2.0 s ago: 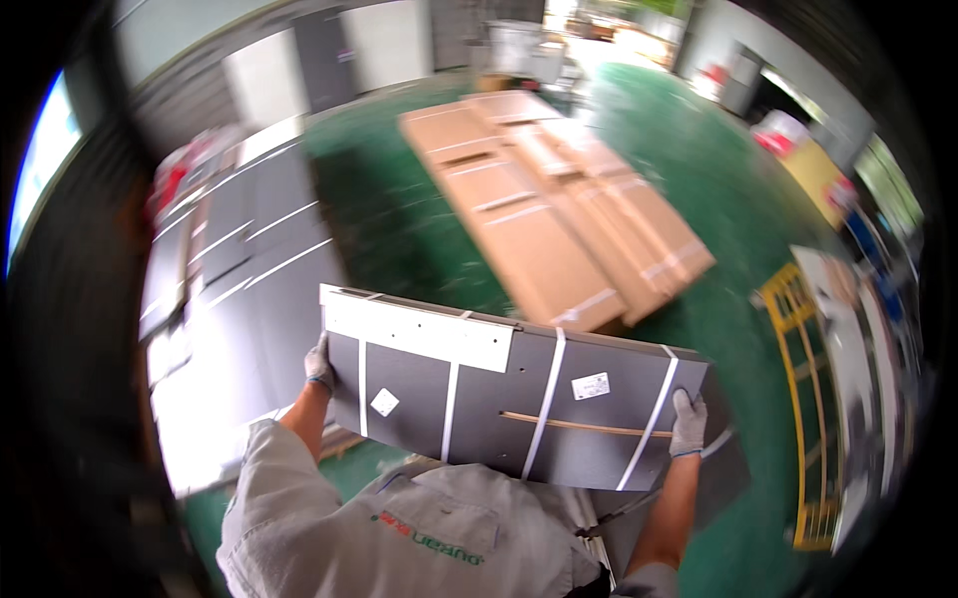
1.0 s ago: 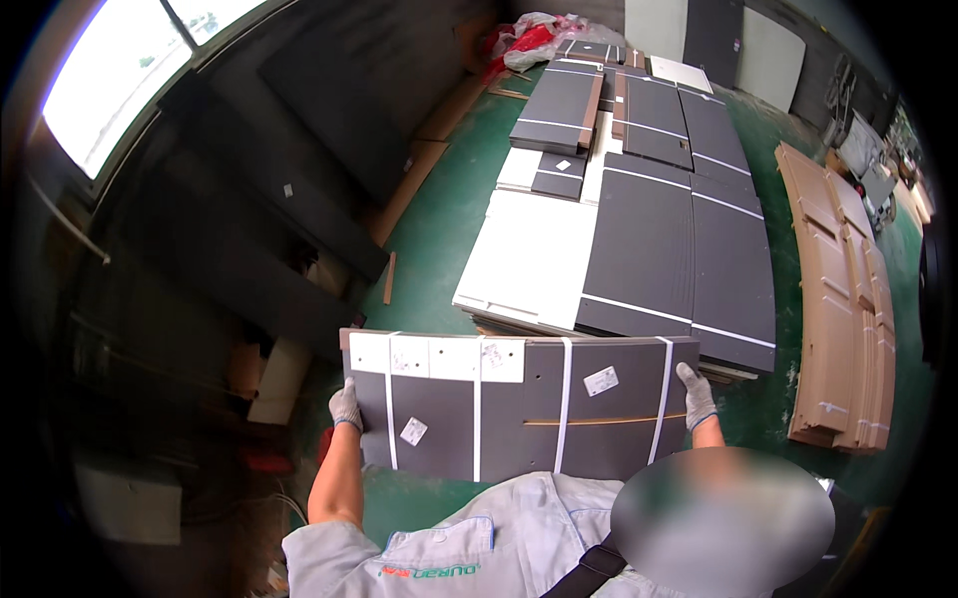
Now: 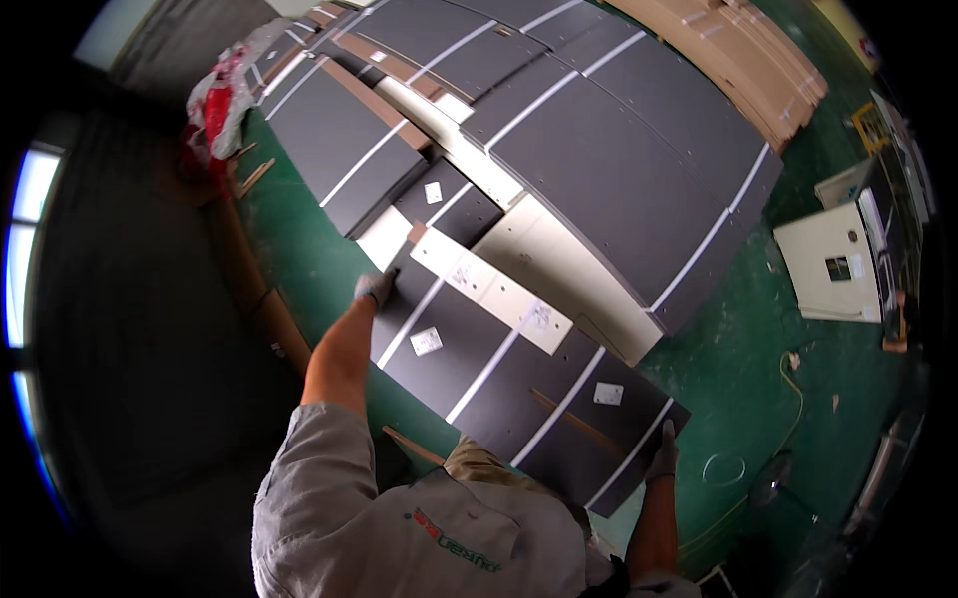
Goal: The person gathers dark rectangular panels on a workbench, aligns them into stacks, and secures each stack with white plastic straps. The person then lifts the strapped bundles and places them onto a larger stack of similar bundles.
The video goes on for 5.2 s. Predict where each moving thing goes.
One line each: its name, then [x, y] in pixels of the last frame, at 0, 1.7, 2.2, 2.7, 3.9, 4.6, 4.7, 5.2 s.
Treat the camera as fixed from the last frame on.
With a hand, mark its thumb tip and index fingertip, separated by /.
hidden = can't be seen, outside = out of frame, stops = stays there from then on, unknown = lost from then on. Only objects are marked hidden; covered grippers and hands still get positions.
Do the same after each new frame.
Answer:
left hand: [398, 271]/[388, 277] [667, 378]/[658, 374] [792, 385]/[787, 377] [851, 396]/[849, 392] unknown
right hand: [670, 422]/[661, 416] [761, 483]/[760, 477] [705, 556]/[699, 555] [844, 477]/[837, 481] [907, 421]/[905, 423] [906, 389]/[902, 397] [917, 372]/[913, 378] unknown

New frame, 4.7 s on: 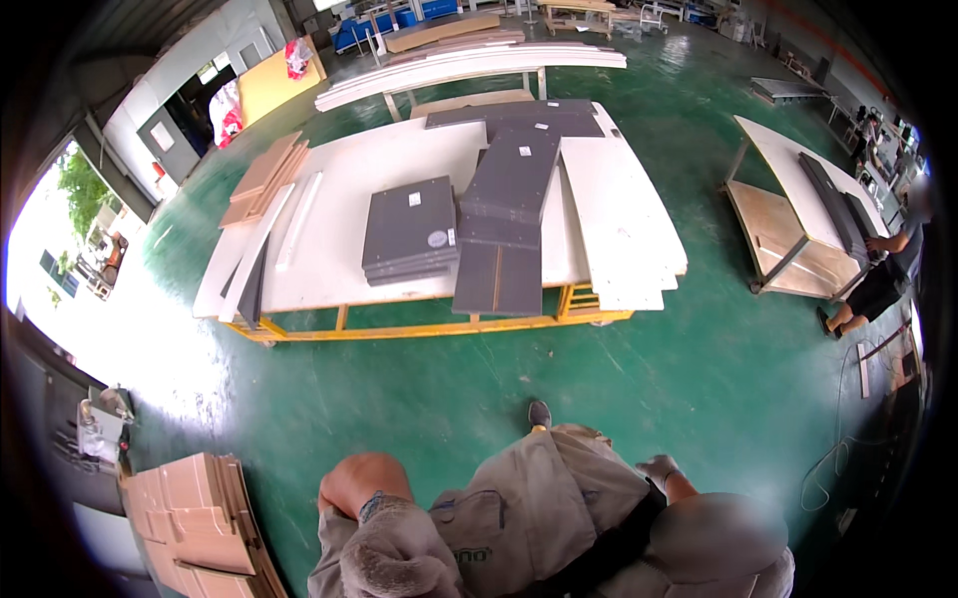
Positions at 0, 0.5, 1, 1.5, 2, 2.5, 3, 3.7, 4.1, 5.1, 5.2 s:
long dark panel with white label: [512, 172] [512, 172] [512, 172] [526, 170] [602, 222] [623, 222] [623, 234] [575, 318] [548, 294] [544, 260] [544, 260]
stack of square dark panels with round sticker: [410, 224] [410, 224] [410, 224] [410, 224] [410, 224] [410, 224] [410, 224] [410, 224] [410, 224] [397, 240] [371, 250]
long white panel: [614, 217] [614, 217] [614, 217] [614, 217] [614, 217] [614, 217] [601, 156] [622, 225] [624, 224] [629, 212] [629, 212]
left hand: outside [422, 266]/[421, 260] [484, 233]/[474, 226] [498, 223]/[481, 228] [588, 290]/[574, 285] [612, 293]/[593, 296] [602, 298]/[587, 309] [532, 367]/[529, 368] [493, 320]/[491, 329] [347, 287]/[355, 288] [333, 297]/[340, 295]
right hand: [637, 469]/[646, 471] [548, 294]/[555, 295] [555, 292]/[554, 292] [552, 211]/[556, 229] [649, 275]/[644, 290] [665, 279]/[668, 285] [667, 272]/[660, 287] [614, 346]/[601, 354] [590, 306]/[583, 316] [417, 272]/[438, 275] [399, 281]/[419, 280]

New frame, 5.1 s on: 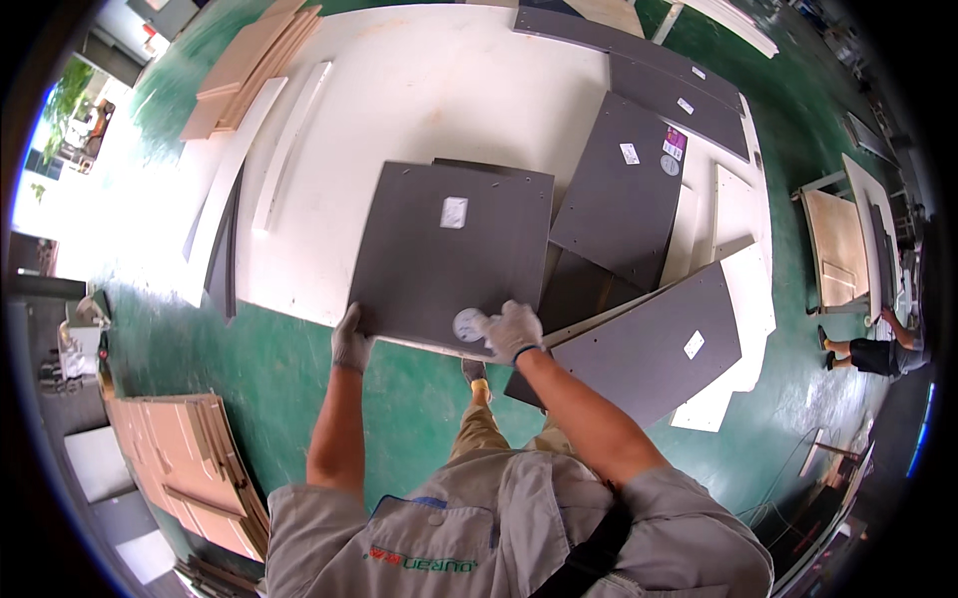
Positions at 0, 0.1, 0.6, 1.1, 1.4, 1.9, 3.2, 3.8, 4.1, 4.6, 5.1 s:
stack of square dark panels with round sticker: [449, 254] [402, 262] [331, 242] [319, 276] [344, 288] [627, 355] [310, 244] stops
stack of plain square dark panels: [516, 169] [516, 169] [516, 169] [516, 169] [516, 169] [516, 169] [516, 169] [460, 255] [437, 303] [435, 333] [454, 325]
left hand: [357, 304]/[368, 300] [335, 313]/[344, 304] [278, 284]/[285, 278] [274, 337]/[283, 331] [287, 375]/[296, 359] [528, 400]/[521, 370] [292, 302]/[292, 300] [391, 303]/[396, 303] [372, 363]/[379, 363] [389, 360]/[388, 374] [409, 351]/[405, 367]
right hand: [474, 319]/[501, 318] [446, 330]/[471, 320] [509, 310]/[553, 287] [369, 296]/[362, 298] [408, 366]/[404, 348] [672, 386]/[661, 370] [505, 315]/[541, 302] [475, 329]/[501, 325] [470, 355]/[480, 362] [475, 380]/[482, 387] [497, 372]/[505, 374]

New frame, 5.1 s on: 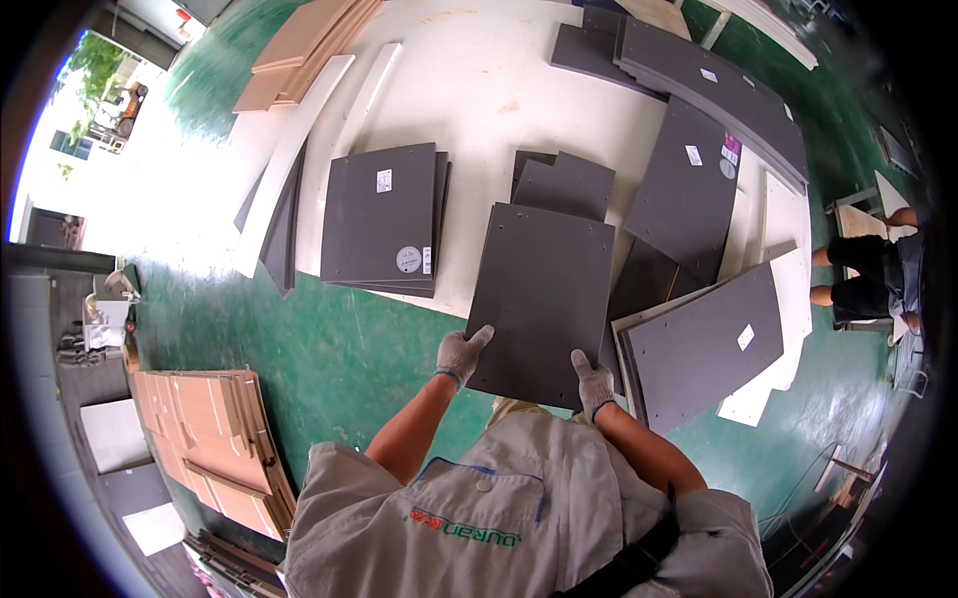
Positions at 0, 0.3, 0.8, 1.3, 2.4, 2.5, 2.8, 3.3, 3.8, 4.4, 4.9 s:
long dark panel with white label: [704, 347] [704, 347] [704, 347] [707, 343] [621, 377] [618, 377] [625, 378] [636, 383] [631, 377] [646, 361] [649, 349]
stack of plain square dark panels: [540, 303] [551, 300] [715, 345] [776, 419] [756, 344] [755, 343] [753, 346] [752, 335] [759, 298] [768, 233] [776, 216]
long white panel: [787, 292] [787, 292] [787, 292] [783, 295] hidden hidden hidden hidden hidden [769, 328] [752, 337]
left hand: [490, 328]/[480, 345] [496, 327]/[485, 340] [596, 333]/[601, 342] [644, 396]/[632, 388] [521, 404]/[504, 404] [519, 404]/[500, 405] [525, 404]/[503, 404] [546, 418]/[517, 419] [538, 426]/[526, 421] [553, 402]/[535, 400] [551, 371]/[539, 369]
right hand: [575, 352]/[577, 357] [583, 359]/[585, 358] [726, 373]/[718, 368] [776, 439]/[763, 435] [793, 342]/[802, 347] [788, 340]/[794, 345] [783, 343]/[780, 346] [796, 339]/[788, 340] [801, 296]/[792, 293] [809, 272]/[799, 273] [774, 320]/[779, 320]

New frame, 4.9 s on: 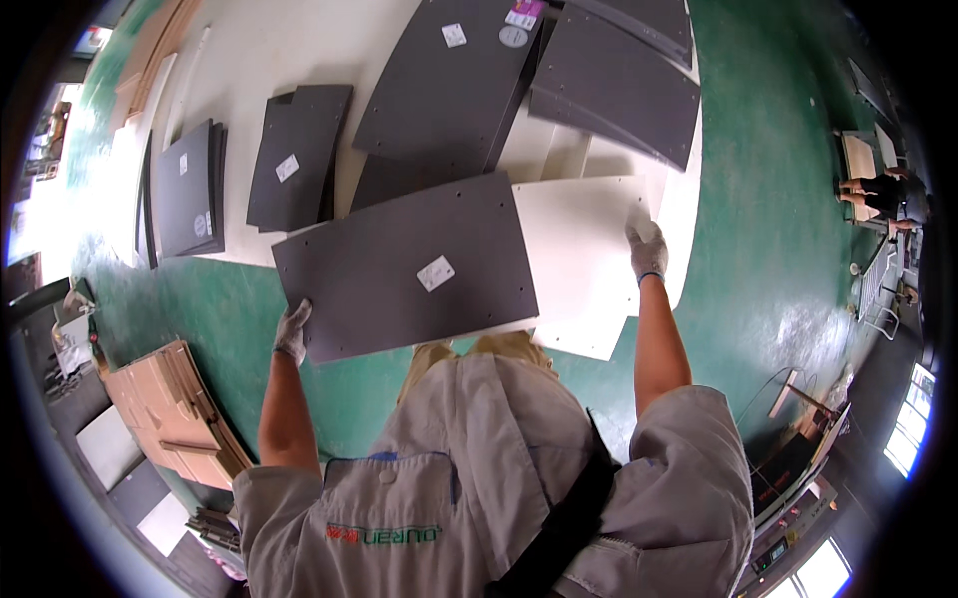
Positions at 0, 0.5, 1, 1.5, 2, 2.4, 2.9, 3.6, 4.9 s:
long dark panel with white label: [407, 269] [408, 262] [440, 256] [389, 257] [360, 273] [427, 286] [427, 286] [427, 257] [451, 274]
stack of square dark panels with round sticker: [190, 188] [190, 188] [185, 192] [190, 200] [177, 213] [252, 247] [622, 294] [616, 269] [612, 279]
long white panel: [581, 247] [597, 260] [622, 253] [571, 256] [543, 291] [571, 302] hidden hidden [457, 200]
left hand: [308, 300]/[311, 299] [320, 265]/[317, 264] [236, 232]/[202, 232] [205, 242]/[214, 248] [181, 245]/[186, 239] [240, 322]/[255, 311] [546, 318]/[548, 315] [307, 209]/[301, 218] [284, 247]/[304, 246]
right hand: [633, 225]/[648, 226] [522, 265]/[555, 238] [526, 280]/[566, 272] [437, 260]/[471, 239] [396, 272]/[427, 252] [365, 286]/[370, 278] [651, 327]/[648, 315] [676, 274]/[696, 273] [664, 258]/[650, 258]

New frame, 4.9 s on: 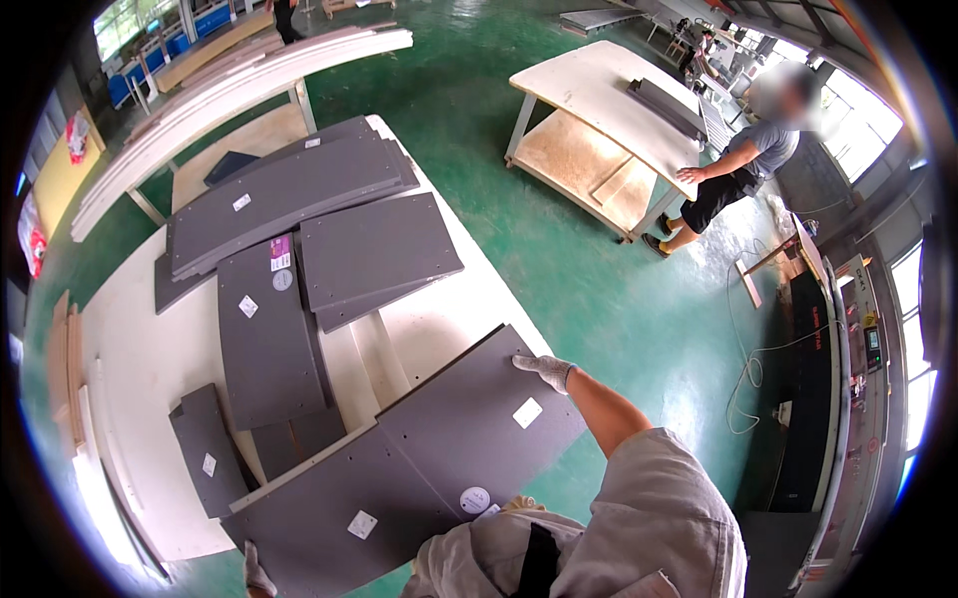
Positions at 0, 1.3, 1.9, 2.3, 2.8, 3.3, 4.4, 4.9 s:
long dark panel with white label: [341, 516] outside outside hidden hidden hidden hidden hidden
stack of square dark panels with round sticker: [482, 419] [545, 579] outside outside hidden hidden hidden hidden
long white panel: [322, 456] outside outside hidden hidden hidden hidden hidden
left hand: [248, 548]/[265, 541] outside outside outside outside outside outside outside
right hand: [513, 360]/[511, 366] [517, 580]/[499, 564] outside unknown

